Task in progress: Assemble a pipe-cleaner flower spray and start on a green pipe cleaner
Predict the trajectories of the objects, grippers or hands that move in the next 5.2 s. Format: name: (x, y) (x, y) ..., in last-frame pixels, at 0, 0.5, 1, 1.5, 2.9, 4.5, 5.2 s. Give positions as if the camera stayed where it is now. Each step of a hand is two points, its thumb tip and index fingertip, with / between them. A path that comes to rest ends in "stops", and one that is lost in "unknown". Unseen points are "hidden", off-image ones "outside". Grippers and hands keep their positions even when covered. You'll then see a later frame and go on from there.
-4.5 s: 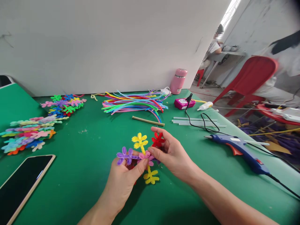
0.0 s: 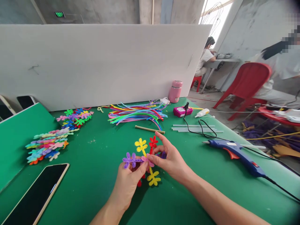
multicolored pipe-cleaner flower spray: (146, 161) (146, 162) (140, 155) (145, 156) (146, 163) (71, 114) (71, 114)
left hand: (151, 159)/(150, 162) (150, 160)/(149, 159) (134, 150)/(140, 149) (134, 151)/(142, 149) (147, 157)/(149, 152) (61, 107)/(60, 107) (114, 135)/(117, 132)
right hand: (148, 156)/(155, 133) (148, 155)/(154, 133) (150, 150)/(156, 135) (150, 152)/(155, 134) (148, 155)/(154, 134) (153, 145)/(153, 138) (154, 144)/(152, 138)

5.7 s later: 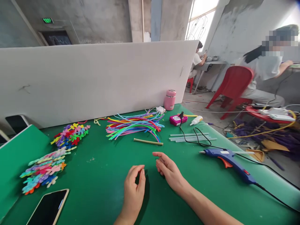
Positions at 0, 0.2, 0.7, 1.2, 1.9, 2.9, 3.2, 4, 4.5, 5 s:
green pipe cleaner: hidden hidden hidden hidden hidden (123, 121) (125, 123) (110, 121) (127, 144) (141, 164)
left hand: (145, 171)/(148, 169) (143, 171)/(147, 169) (143, 171)/(146, 170) (146, 171)/(148, 181) (142, 157)/(144, 153) (133, 126)/(135, 124) (132, 125)/(135, 127) (108, 122)/(110, 126) (128, 144)/(129, 149) (137, 165)/(140, 164)
right hand: (156, 158)/(152, 156) (154, 162)/(152, 155) (145, 133)/(141, 128) (138, 125)/(139, 122) unknown

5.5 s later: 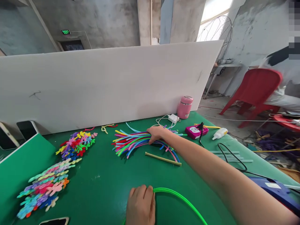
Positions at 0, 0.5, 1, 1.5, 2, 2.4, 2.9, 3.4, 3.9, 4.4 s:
green pipe cleaner: (156, 190) (157, 192) (157, 192) (156, 191) (157, 191) (158, 191) (159, 191) (156, 188) (162, 187) (162, 182)
bundle of colorful pipe cleaners: (148, 139) (149, 142) (147, 144) (145, 132) (146, 137) stops
left hand: (151, 193)/(154, 190) (151, 193)/(155, 194) (151, 194)/(154, 192) (149, 193)/(154, 196) (150, 193)/(154, 192) (150, 193)/(155, 193) (152, 193)/(153, 196) (154, 195)/(150, 190) (153, 194)/(147, 186) (151, 196)/(145, 188)
right hand: (150, 145)/(147, 134) (152, 139)/(147, 136) (153, 137)/(143, 132) (149, 136)/(143, 125) (144, 140)/(140, 134) (151, 140)/(146, 133) (169, 165)/(164, 157) (187, 192)/(180, 184) (184, 198)/(176, 195) (196, 179)/(187, 179)

